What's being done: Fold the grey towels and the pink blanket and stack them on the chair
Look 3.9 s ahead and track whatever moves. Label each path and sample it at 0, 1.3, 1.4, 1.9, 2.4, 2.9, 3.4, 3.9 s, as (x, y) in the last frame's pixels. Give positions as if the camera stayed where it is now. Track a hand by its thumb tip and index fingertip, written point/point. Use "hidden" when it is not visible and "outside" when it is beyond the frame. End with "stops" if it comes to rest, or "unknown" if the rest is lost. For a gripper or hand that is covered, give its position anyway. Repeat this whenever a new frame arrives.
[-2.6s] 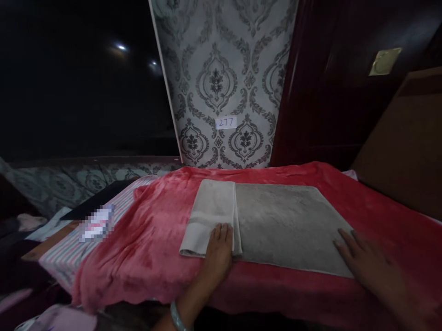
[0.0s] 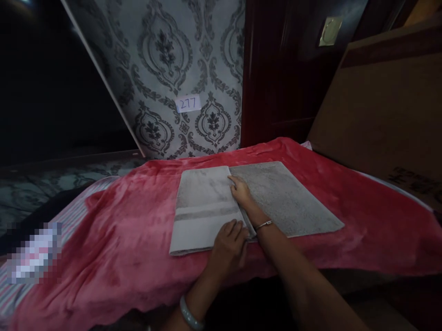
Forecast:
grey towel: (247, 204) (243, 206) (243, 207) (244, 211) (235, 207) (238, 201) stops
left hand: (244, 243)/(250, 231) (200, 209)/(199, 199) (196, 194)/(197, 189) (201, 182)/(197, 175) (200, 180)/(196, 174) (224, 201)/(222, 187) stops
right hand: (232, 186)/(226, 177) (209, 185)/(215, 177) (208, 183)/(214, 176) (209, 178)/(215, 171) (216, 186)/(222, 177) unknown

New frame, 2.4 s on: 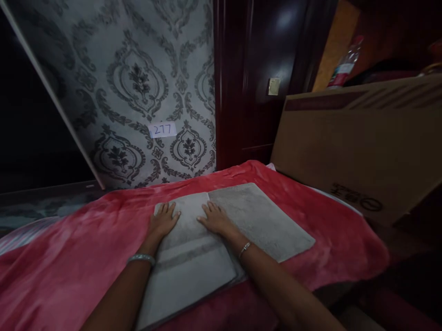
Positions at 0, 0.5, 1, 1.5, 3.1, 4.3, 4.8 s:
grey towel: (220, 239) (223, 232) (221, 233) (221, 231) (225, 232) (227, 235) (201, 241)
left hand: (179, 212)/(174, 204) (209, 235)/(205, 218) (208, 235)/(204, 218) (207, 235)/(204, 218) (216, 206)/(209, 198) (228, 237)/(220, 219) (184, 210)/(196, 208)

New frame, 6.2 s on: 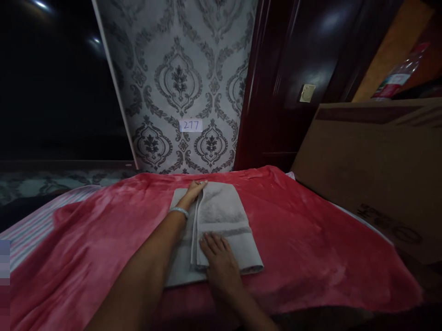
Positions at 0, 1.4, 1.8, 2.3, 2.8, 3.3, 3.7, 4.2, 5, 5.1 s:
grey towel: (215, 228) (209, 231) (208, 229) (208, 228) (208, 230) (204, 234) (205, 236) stops
right hand: (207, 266)/(198, 241) (206, 272)/(192, 247) (207, 271)/(193, 249) (221, 226)/(222, 211) (221, 230)/(222, 215) (193, 209)/(192, 199) (189, 199)/(191, 191) (191, 194)/(193, 187) (189, 199)/(189, 191) (189, 197)/(190, 190)

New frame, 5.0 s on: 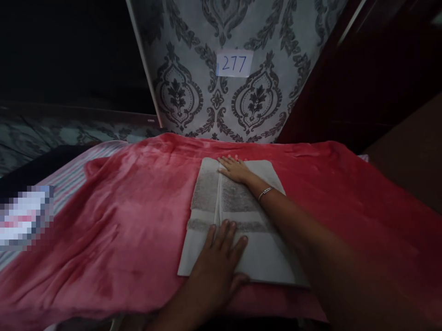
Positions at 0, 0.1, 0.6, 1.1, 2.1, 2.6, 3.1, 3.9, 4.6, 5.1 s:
grey towel: (240, 216) (239, 216) (234, 217) (235, 213) (238, 210) (240, 212) (247, 219) (248, 224) (261, 233) (357, 285)
left hand: (245, 278)/(248, 238) (244, 281)/(248, 241) (235, 270)/(247, 241) (242, 188)/(239, 174) (242, 187)/(233, 172) (249, 225)/(251, 203) (192, 250)/(191, 224) (206, 241)/(192, 199) (193, 233)/(186, 201) (205, 284)/(218, 256)
right hand: (217, 170)/(217, 159) (217, 166)/(217, 158) (219, 160)/(221, 152) (246, 169)/(248, 161) (253, 179)/(257, 170) (256, 209)/(259, 190) (242, 277)/(239, 240) (246, 266)/(228, 231) (293, 267)/(261, 236) unknown

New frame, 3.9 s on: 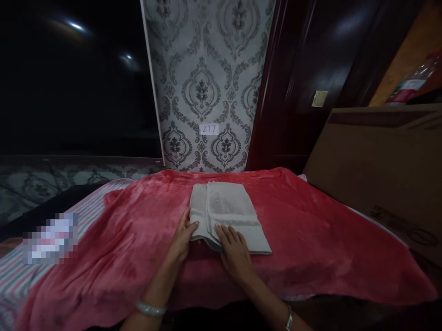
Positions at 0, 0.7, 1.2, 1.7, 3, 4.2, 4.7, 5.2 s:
grey towel: (227, 217) (230, 213) (255, 211) (299, 206) (224, 218) (221, 219) (222, 227) (225, 226)
left hand: (201, 221)/(191, 207) (192, 229)/(186, 210) (202, 254)/(209, 237) (226, 285)/(230, 272) (195, 234)/(194, 225) (219, 213)/(215, 202) (212, 198)/(204, 193) (210, 200)/(199, 197)
right hand: (229, 250)/(216, 227) (246, 227)/(231, 216) unknown

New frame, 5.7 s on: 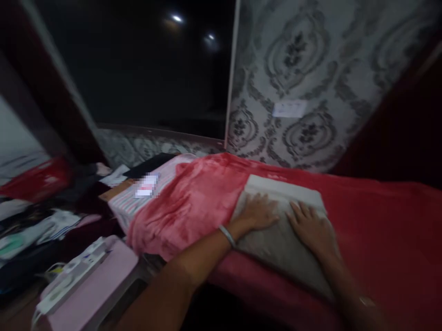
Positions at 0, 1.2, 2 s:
grey towel: (285, 230) (289, 224) (296, 221)
left hand: (280, 218)/(276, 202) (269, 264)/(278, 241) (264, 248)/(277, 240)
right hand: (290, 213)/(291, 205) (339, 285)/(336, 280) (301, 246)/(305, 242)

